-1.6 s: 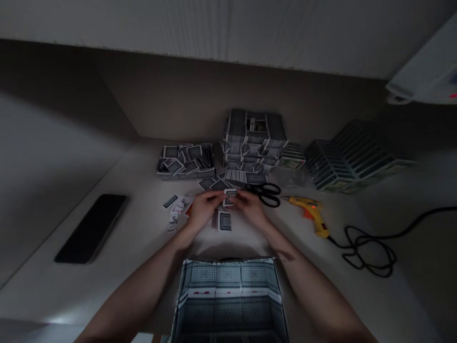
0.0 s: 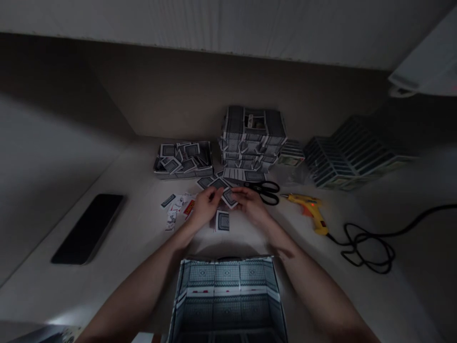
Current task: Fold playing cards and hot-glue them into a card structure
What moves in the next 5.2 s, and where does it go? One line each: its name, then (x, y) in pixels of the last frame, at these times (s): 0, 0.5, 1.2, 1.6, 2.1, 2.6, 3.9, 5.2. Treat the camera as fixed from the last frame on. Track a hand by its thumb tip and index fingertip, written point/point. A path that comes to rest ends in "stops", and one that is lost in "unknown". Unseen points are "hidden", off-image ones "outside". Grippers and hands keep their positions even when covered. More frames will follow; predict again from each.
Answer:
blue-backed playing card: (229, 197) (223, 198) (226, 193) (225, 200) (224, 203) (223, 205) (225, 204) (227, 199)
folded blue-backed playing card: (223, 221) (223, 221) (223, 221) (223, 221) (223, 227) (223, 231) stops
left hand: (224, 191)/(218, 202) (216, 188)/(215, 198) (224, 193)/(224, 188) (223, 193)/(227, 187) (223, 194)/(223, 194) (220, 194)/(222, 197) (223, 192)/(222, 200) (222, 192)/(222, 208)
right hand: (232, 195)/(233, 192) (226, 204)/(221, 197) (232, 195)/(233, 196) (226, 202)/(228, 204) (223, 205)/(227, 210) (222, 206)/(225, 202) (226, 200)/(230, 207) (230, 199)/(232, 204)

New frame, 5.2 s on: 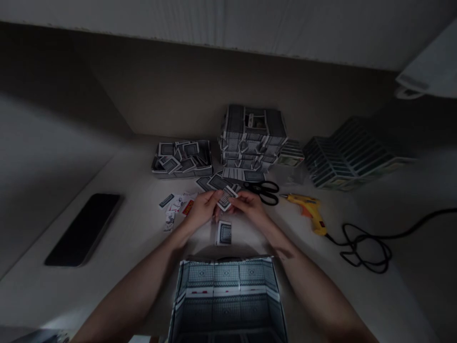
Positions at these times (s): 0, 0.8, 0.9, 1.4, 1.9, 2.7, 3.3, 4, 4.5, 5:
blue-backed playing card: (226, 199) (233, 200) (232, 201) (229, 208) (227, 205) (229, 206) (230, 205) (230, 205) (230, 205) (229, 210)
left hand: (222, 192)/(221, 208) (228, 200)/(224, 214) (228, 200)/(224, 211) (226, 200)/(221, 211) (224, 196)/(220, 207) (224, 198)/(219, 211) (227, 199)/(223, 206) (225, 196)/(220, 208) (227, 195)/(221, 208) (225, 201)/(218, 208)
right hand: (230, 199)/(232, 205) (236, 196)/(235, 192) (236, 195)/(235, 196) (230, 197)/(231, 206) (230, 197)/(231, 202) (230, 198)/(232, 203) (232, 196)/(233, 202) (233, 196)/(235, 203) (234, 195)/(234, 202) (231, 198)/(229, 187)

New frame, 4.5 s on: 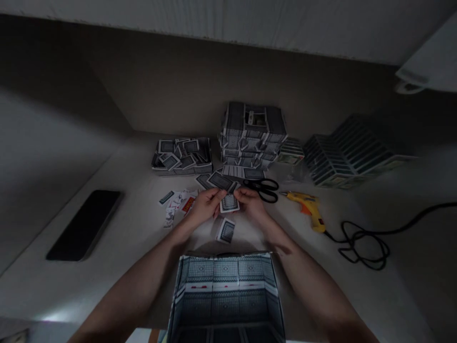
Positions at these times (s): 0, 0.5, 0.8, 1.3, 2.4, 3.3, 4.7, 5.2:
blue-backed playing card: (229, 201) (228, 206) (225, 213) stops
blue-backed playing card: (220, 180) (220, 180) (220, 188) (224, 187) (222, 186) (226, 196) stops
left hand: (226, 192)/(221, 205) (225, 198)/(217, 205) (214, 187)/(213, 177) (211, 185)/(214, 176) (229, 201)/(217, 175) (225, 194)/(223, 199) (224, 193)/(223, 189) (223, 192)/(224, 190)
right hand: (234, 192)/(233, 199) (230, 195)/(228, 184) (225, 200)/(225, 186) (227, 199)/(233, 180) (235, 190)/(230, 182) (229, 197)/(233, 198) stops

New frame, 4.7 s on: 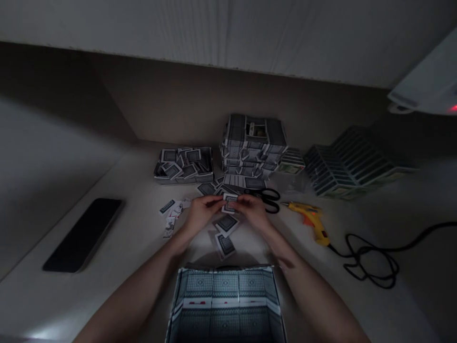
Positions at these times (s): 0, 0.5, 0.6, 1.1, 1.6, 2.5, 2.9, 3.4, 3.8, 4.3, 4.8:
left hand: (225, 202)/(224, 198) (224, 202)/(225, 199) (224, 201)/(225, 199) (225, 202)/(225, 201) (226, 203)/(226, 202) (227, 202)/(226, 201) (226, 203)/(225, 201) (227, 202)/(228, 199) (224, 202)/(227, 198) (230, 206)/(229, 193) (231, 214)/(231, 196)
right hand: (230, 203)/(234, 204) (230, 204)/(235, 205) (230, 204)/(234, 205) (230, 203)/(235, 205) (230, 203)/(236, 205) (233, 203)/(235, 202) (233, 203)/(236, 204) (233, 202)/(233, 199) (232, 202)/(230, 196) (231, 202)/(232, 203) (229, 205)/(232, 206)

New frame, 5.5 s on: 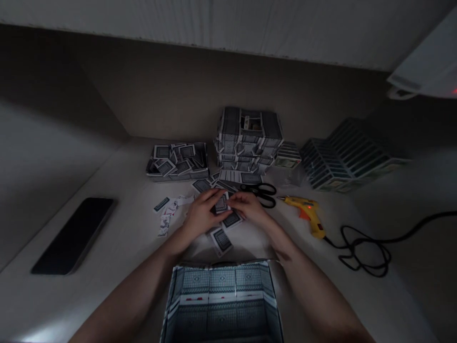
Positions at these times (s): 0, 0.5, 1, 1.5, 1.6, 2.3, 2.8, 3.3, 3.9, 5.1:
left hand: (228, 211)/(227, 191) (224, 206)/(220, 188) (223, 206)/(221, 190) (227, 211)/(225, 191) (228, 211)/(225, 192) (228, 212)/(224, 194) (227, 212)/(226, 196) (228, 210)/(222, 186) (217, 196)/(220, 195) (218, 197)/(220, 196)
right hand: (226, 201)/(228, 205) (228, 194)/(228, 207) (224, 200)/(229, 212) (225, 203)/(227, 205) (225, 204)/(228, 205) (225, 206)/(227, 206) (224, 205)/(227, 208) (226, 200)/(229, 204) (222, 200)/(225, 211) (220, 203)/(224, 216)

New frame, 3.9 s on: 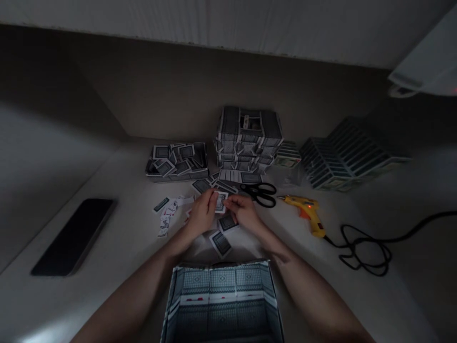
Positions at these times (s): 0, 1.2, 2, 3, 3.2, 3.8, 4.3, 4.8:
left hand: (216, 196)/(220, 195) (218, 197)/(220, 197) (220, 199)/(220, 198) (222, 203)/(219, 201) (222, 203)/(221, 201) (219, 198)/(216, 206) (216, 195)/(215, 205) (219, 199)/(216, 206)

